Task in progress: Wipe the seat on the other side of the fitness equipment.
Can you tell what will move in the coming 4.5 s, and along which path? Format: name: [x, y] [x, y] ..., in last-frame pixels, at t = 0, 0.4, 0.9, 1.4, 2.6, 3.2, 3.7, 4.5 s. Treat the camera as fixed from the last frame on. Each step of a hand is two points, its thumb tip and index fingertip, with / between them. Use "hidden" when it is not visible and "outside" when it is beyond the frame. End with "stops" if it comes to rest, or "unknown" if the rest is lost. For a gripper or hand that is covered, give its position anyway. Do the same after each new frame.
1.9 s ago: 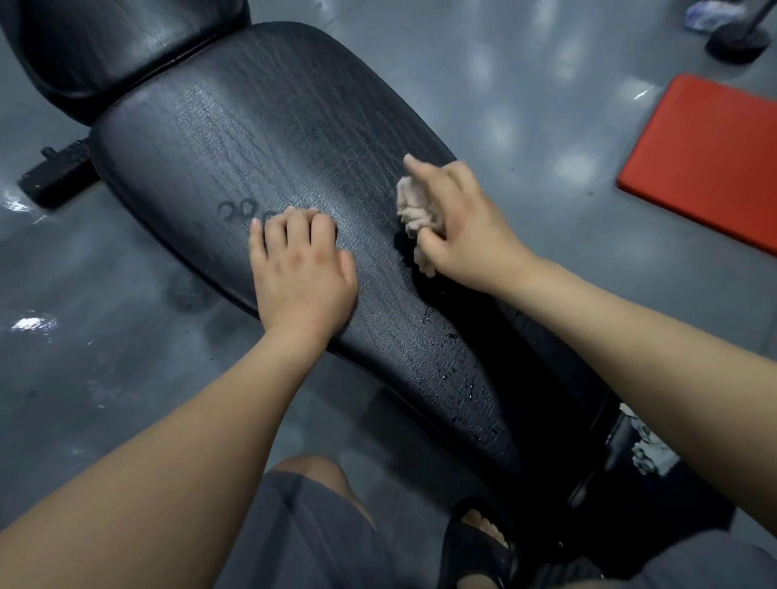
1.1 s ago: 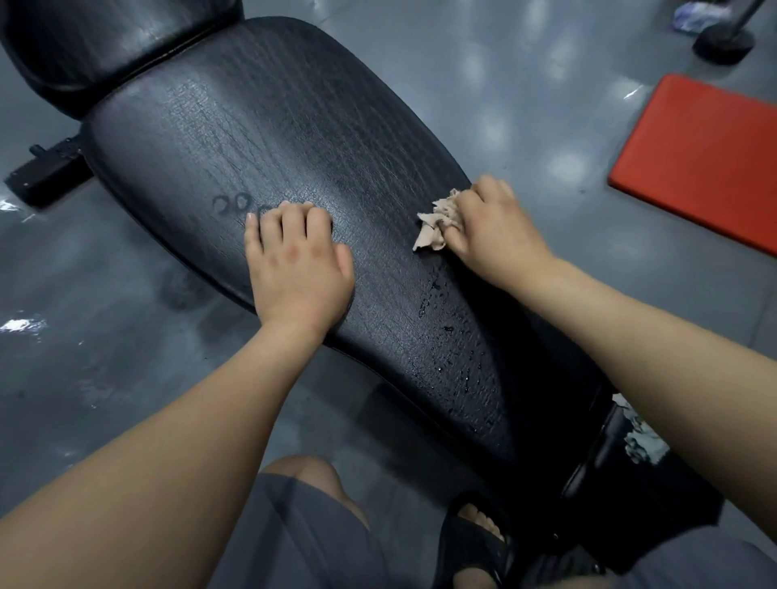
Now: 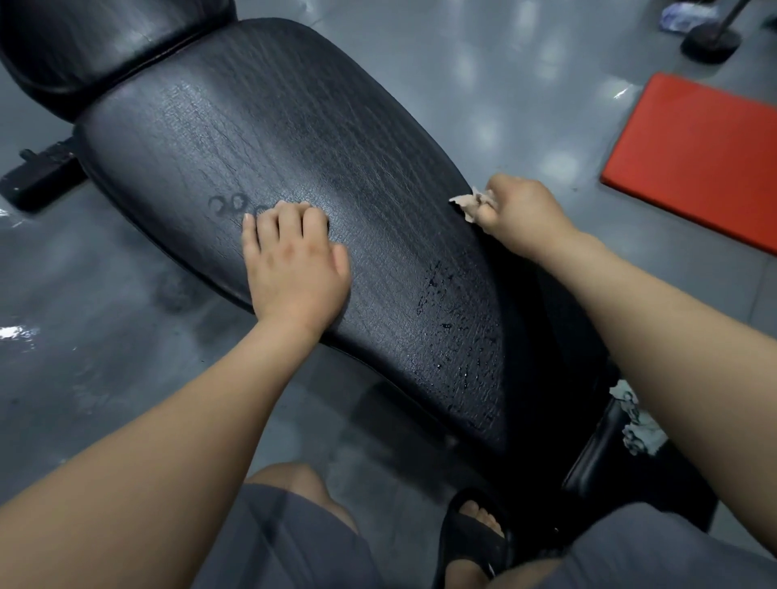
beige cloth: [471, 204] [476, 205] [483, 217] [495, 227] [489, 240] [469, 234] [443, 250] [428, 275]
left hand: [324, 244]/[314, 229] [396, 224]/[406, 203] [399, 236]/[404, 205] [402, 234]/[402, 206] [404, 237]/[401, 209] [405, 236]/[404, 210] [400, 235]/[402, 213] [403, 232]/[407, 205]
right hand: [470, 204]/[495, 206] [474, 206]/[486, 192] [492, 222]/[490, 213] [509, 238]/[505, 238] [498, 250]/[492, 237] [489, 243]/[476, 237] [454, 262]/[449, 235] [433, 289]/[439, 270]

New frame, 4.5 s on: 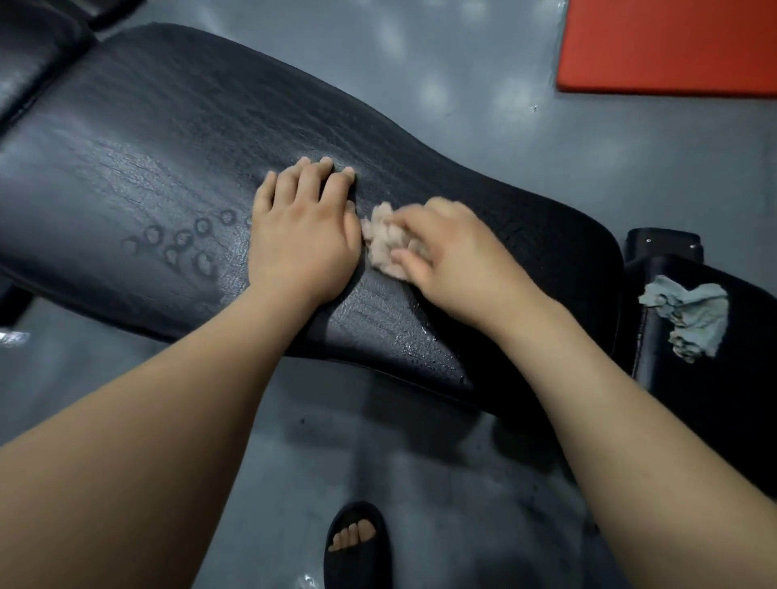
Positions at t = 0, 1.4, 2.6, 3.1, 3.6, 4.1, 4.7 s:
beige cloth: [387, 240] [420, 172] [492, 202] [448, 229] [420, 257] [448, 284] [441, 310]
left hand: [344, 204]/[340, 174] [347, 206]/[343, 176] [349, 206]/[346, 175] [375, 280]/[375, 224] [375, 279]/[371, 221] [379, 281]/[374, 224] [351, 292]/[378, 247]
right hand: [397, 254]/[397, 231] [428, 161]/[434, 164] [503, 210]/[499, 182] [461, 246]/[440, 223] [427, 273]/[427, 258] [444, 299]/[445, 259] [437, 327]/[436, 291]

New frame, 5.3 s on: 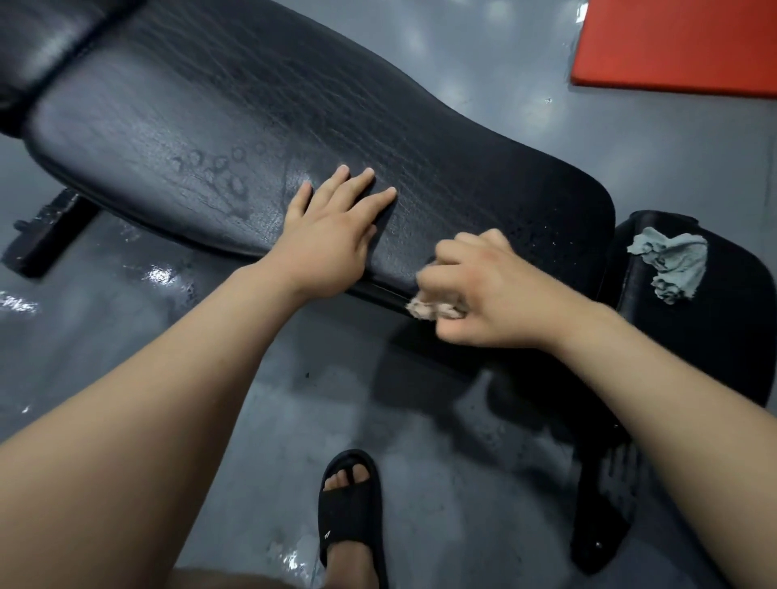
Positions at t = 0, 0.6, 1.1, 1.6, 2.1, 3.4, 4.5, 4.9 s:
beige cloth: [433, 305] [486, 306] [534, 328] [549, 320] [525, 308] [552, 201] [562, 290] [578, 257]
left hand: [365, 224]/[388, 183] [398, 232]/[395, 185] [440, 238]/[427, 190] [442, 241]/[427, 198] [443, 239]/[431, 196] [478, 236]/[492, 196] [504, 226]/[503, 203] [502, 216]/[497, 194]
right hand: [438, 317]/[435, 302] [486, 322]/[477, 303] [540, 335]/[536, 319] [544, 324]/[541, 305] [526, 308]/[528, 299] [552, 207]/[557, 193] [562, 297]/[576, 285] [583, 268]/[592, 250]

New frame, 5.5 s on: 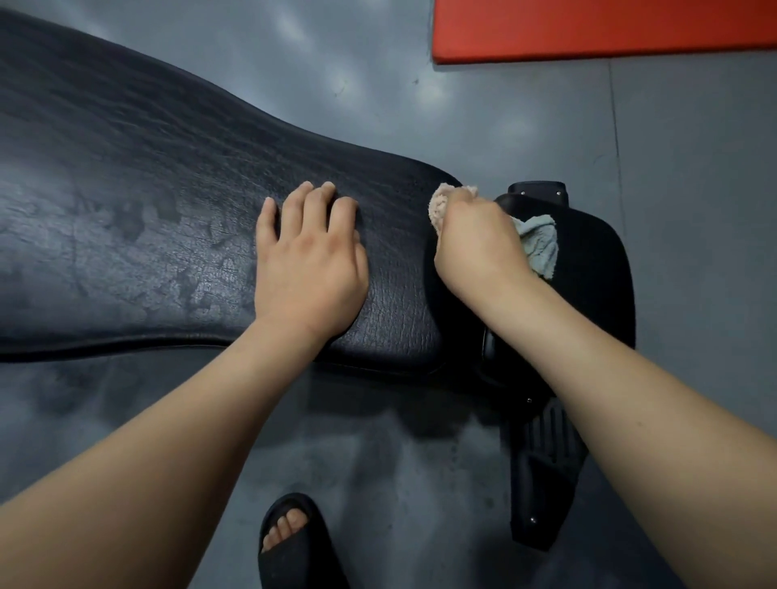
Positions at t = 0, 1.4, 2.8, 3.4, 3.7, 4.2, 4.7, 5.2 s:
beige cloth: [446, 203] [400, 192] [413, 176] [444, 271] [417, 241] [308, 198] [326, 223] [366, 247]
left hand: [348, 237]/[342, 210] [350, 240]/[341, 214] [350, 240]/[342, 215] [349, 236]/[342, 211] [311, 260]/[318, 237] [160, 291]/[165, 265] [168, 288]/[179, 262] [180, 288]/[194, 262]
right hand: [464, 230]/[461, 208] [421, 232]/[390, 183] [441, 206]/[419, 152] [459, 319]/[451, 274] [436, 285]/[412, 223] [337, 237]/[295, 177] [352, 262]/[307, 214] [393, 286]/[351, 261]

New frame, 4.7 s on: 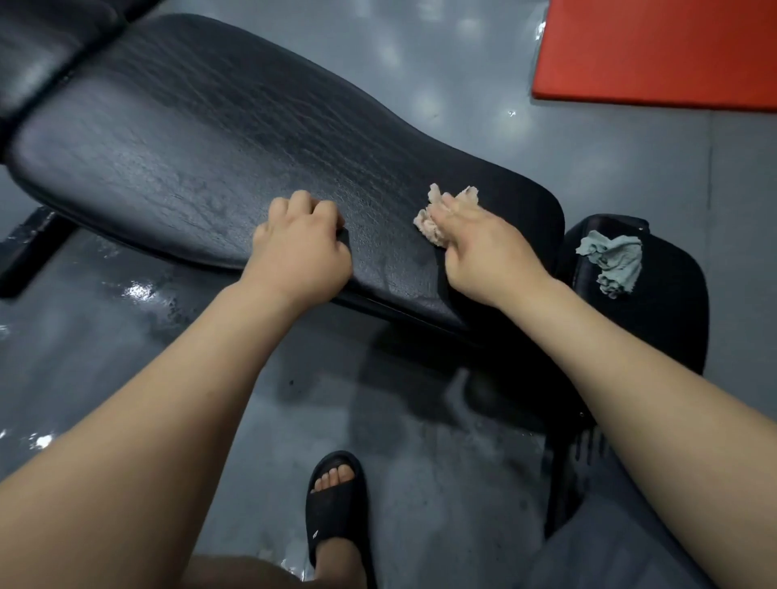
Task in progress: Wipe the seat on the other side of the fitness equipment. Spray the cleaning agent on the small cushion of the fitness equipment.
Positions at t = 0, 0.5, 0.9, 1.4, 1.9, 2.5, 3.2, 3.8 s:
beige cloth: [439, 214] [468, 239] [377, 227] [479, 233] [470, 232] stops
light blue cloth: [612, 261] [612, 261] [612, 261] [612, 261] [626, 262] [735, 322] [679, 305] [668, 286]
green spray bottle: [653, 498] [653, 498] [653, 498] [653, 498] [653, 498] [653, 498] [688, 452] [720, 445]
left hand: [330, 237]/[334, 222] [338, 239]/[344, 224] [324, 231]/[325, 220] [461, 212]/[459, 200] [644, 284]/[653, 229] [744, 341]/[748, 309] [714, 319]/[717, 293] [692, 294]/[698, 278]
right hand: [461, 245]/[431, 203] [490, 272]/[458, 246] [405, 255]/[369, 230] [545, 244]/[510, 205] [723, 294]/[688, 296] [773, 453]/outside [742, 438]/[753, 456] [768, 439]/[771, 436]

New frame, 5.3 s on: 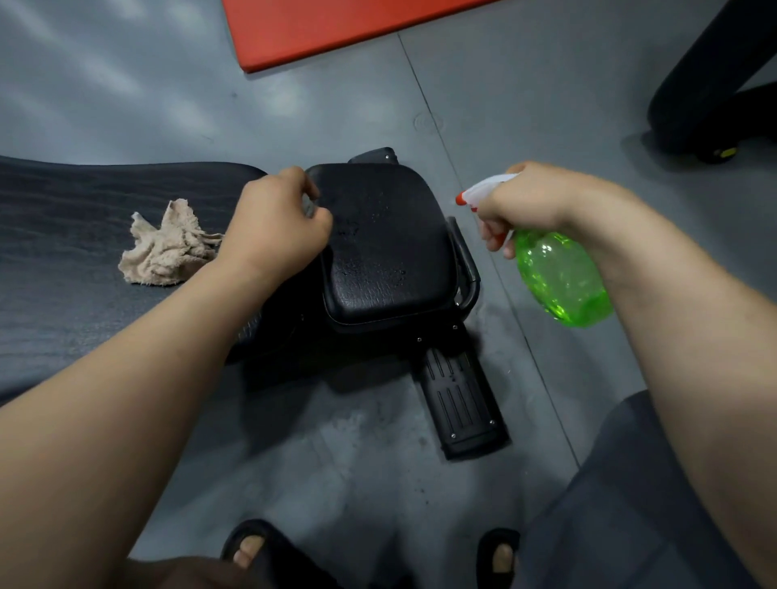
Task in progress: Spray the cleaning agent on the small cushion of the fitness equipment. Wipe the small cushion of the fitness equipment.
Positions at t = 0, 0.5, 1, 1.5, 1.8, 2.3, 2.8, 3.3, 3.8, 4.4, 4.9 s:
light blue cloth: hidden hidden [317, 209] [411, 212] [409, 209] [366, 198] [327, 197] [353, 188] [373, 164] [348, 150] [310, 188]
green spray bottle: [554, 267] [577, 295] [522, 272] [510, 284] [509, 325] stops
left hand: [316, 202]/[311, 190] [323, 210]/[319, 196] [326, 209]/[323, 197] [418, 216]/[415, 199] [422, 208]/[414, 192] [388, 194]/[376, 170] [305, 196]/[311, 171] [307, 163]/[307, 152] [312, 169]/[312, 169] [286, 188]/[283, 189] [283, 192]/[278, 196]
right hand: [483, 210]/[460, 209] [498, 277]/[469, 290] [445, 211]/[454, 210] [522, 269]/[538, 267] [532, 278]/[532, 268] [490, 199]/[490, 208] [353, 179]/[356, 183] [365, 175]/[363, 171] [384, 130]/[389, 133] [355, 155]/[335, 140] [342, 189]/[303, 197]

